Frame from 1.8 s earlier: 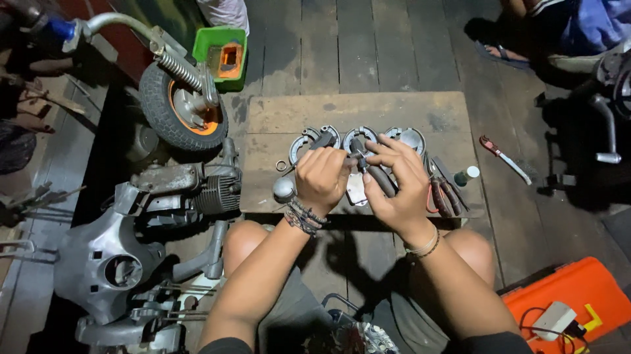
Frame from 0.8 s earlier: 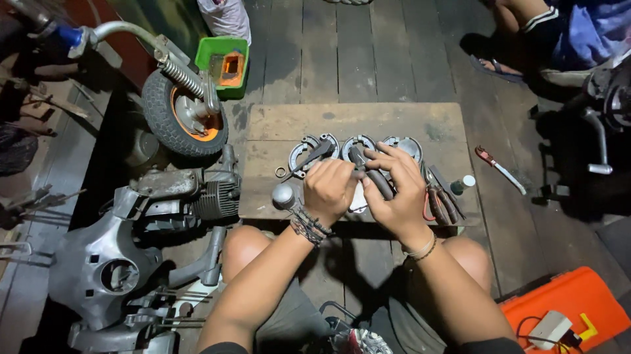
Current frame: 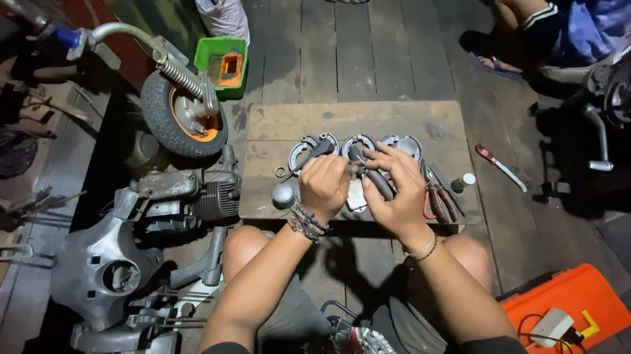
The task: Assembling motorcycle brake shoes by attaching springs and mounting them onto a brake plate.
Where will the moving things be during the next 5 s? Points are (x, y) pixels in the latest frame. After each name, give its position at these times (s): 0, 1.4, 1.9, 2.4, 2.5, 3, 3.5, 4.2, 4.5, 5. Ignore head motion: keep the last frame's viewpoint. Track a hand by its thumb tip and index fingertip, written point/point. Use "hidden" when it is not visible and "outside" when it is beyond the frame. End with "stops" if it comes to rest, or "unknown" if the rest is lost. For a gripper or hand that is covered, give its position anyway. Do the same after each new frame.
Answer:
left hand: (355, 164)/(348, 164) (356, 166)/(348, 163) (361, 169)/(354, 168) (346, 160)/(356, 181) (347, 160)/(356, 180) (349, 164)/(356, 165) stops

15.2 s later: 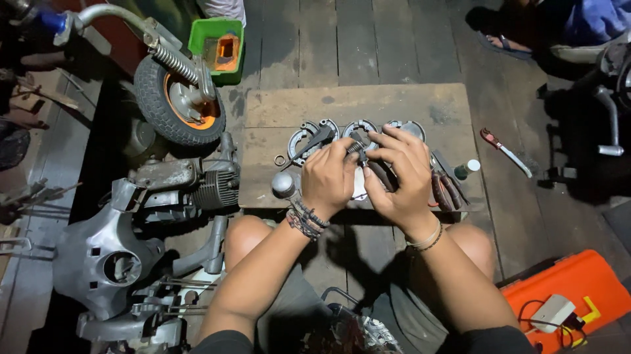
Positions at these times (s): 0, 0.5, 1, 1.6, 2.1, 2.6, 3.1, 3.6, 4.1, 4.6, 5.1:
left hand: (355, 155)/(352, 143) (358, 157)/(355, 146) (358, 158)/(357, 150) (357, 156)/(360, 152) (348, 149)/(356, 145) (349, 149)/(353, 147) (347, 146)/(351, 142) (350, 150)/(351, 145) (356, 153)/(352, 150) (361, 160)/(360, 155) (364, 160)/(362, 156)

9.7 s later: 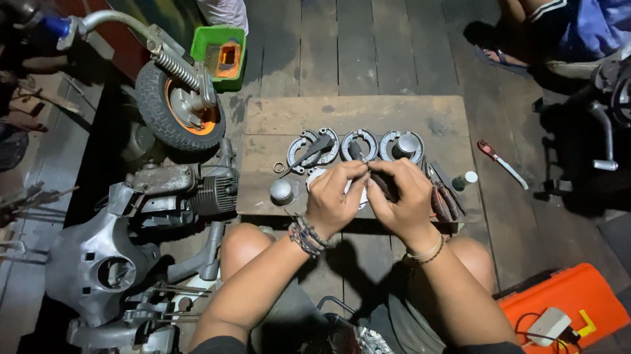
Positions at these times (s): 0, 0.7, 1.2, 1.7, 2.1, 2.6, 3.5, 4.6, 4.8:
left hand: (365, 173)/(364, 171) (357, 160)/(356, 160) (362, 166)/(360, 164) (363, 168)/(362, 166) (357, 159)/(356, 158) (360, 162)/(359, 162) (361, 162)/(360, 162) (362, 167)/(361, 165) (358, 162)/(357, 160)

